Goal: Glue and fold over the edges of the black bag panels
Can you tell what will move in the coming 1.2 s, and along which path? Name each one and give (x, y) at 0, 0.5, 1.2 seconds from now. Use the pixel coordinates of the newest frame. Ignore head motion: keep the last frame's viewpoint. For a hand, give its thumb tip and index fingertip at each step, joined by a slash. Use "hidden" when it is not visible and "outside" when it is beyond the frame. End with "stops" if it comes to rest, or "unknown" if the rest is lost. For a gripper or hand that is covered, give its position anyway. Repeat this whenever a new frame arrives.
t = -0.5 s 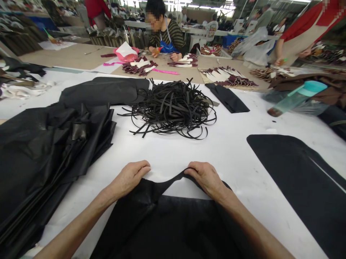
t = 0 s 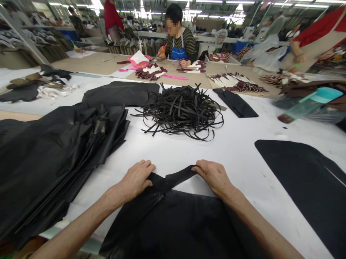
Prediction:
black bag panel with slit: (178, 224) (168, 215) (184, 219)
left hand: (149, 183)/(155, 175) (138, 170)/(134, 174) (141, 177)/(138, 176)
right hand: (194, 167)/(198, 172) (193, 164)/(197, 170) (235, 188)/(235, 192)

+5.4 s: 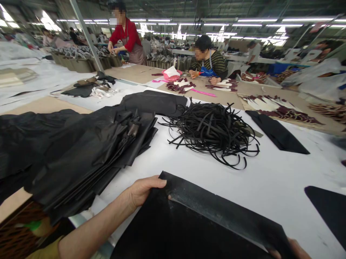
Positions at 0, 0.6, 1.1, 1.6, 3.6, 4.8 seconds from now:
black bag panel with slit: (189, 230) (204, 244) (201, 242) (197, 244) stops
narrow black strip: hidden hidden hidden hidden (230, 173) (164, 153)
left hand: (167, 185)/(174, 189) (177, 206)/(175, 192) (169, 191)/(172, 184) (153, 199)/(168, 191) (216, 187)/(228, 181) (179, 142)/(178, 139)

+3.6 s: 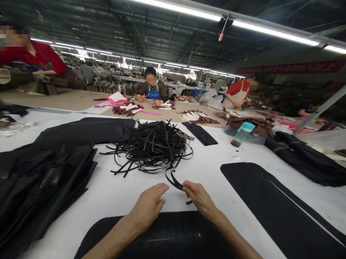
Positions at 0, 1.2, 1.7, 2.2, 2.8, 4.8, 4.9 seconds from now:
narrow black strip: (177, 183) hidden hidden outside (162, 249) (156, 248) (154, 243)
narrow black strip: (172, 181) (88, 193) (79, 240) outside (85, 255) hidden (91, 246)
left hand: (161, 201)/(171, 189) (105, 172)/(108, 169) unknown

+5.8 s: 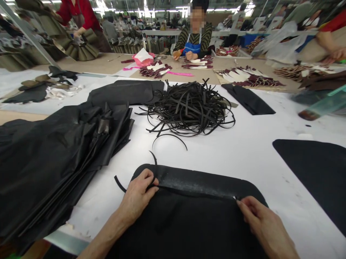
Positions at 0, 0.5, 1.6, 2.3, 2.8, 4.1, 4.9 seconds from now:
narrow black strip: (197, 194) (196, 196) (195, 196) (195, 198) (195, 198) (187, 194) (194, 199)
narrow black strip: (149, 181) (146, 182) (142, 188) (143, 185) (144, 186) (142, 185) (150, 199)
left hand: (157, 187)/(158, 190) (154, 183)/(158, 188) (148, 186)/(144, 196) (149, 184)/(148, 193) (150, 186)/(149, 193) (151, 188)/(145, 190) (174, 218)/(191, 209)
right hand: (238, 202)/(243, 215) (238, 202)/(243, 215) (240, 204)/(246, 222) (239, 207)/(244, 222) (236, 205)/(243, 218) (242, 204)/(248, 217) (216, 218)/(203, 203)

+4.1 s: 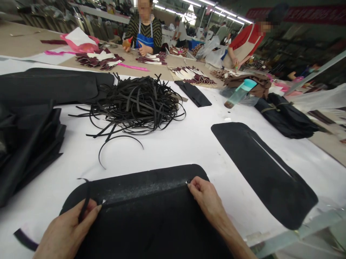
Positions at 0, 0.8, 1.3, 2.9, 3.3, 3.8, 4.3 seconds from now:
narrow black strip: (145, 196) (151, 198) (152, 196) (149, 197) stops
narrow black strip: (83, 210) (87, 227) (87, 227) (150, 242) (149, 195) (150, 188) (150, 188)
left hand: (99, 207)/(92, 212) (127, 231)/(145, 212) (135, 227)/(152, 207) outside (96, 206)/(100, 210) (95, 198)/(97, 204) (99, 196)/(97, 203)
right hand: (192, 184)/(196, 193) (171, 208)/(159, 198) (166, 208)/(153, 197) (177, 228)/(176, 234) (185, 185)/(188, 189) (186, 178)/(189, 184) (185, 177)/(189, 184)

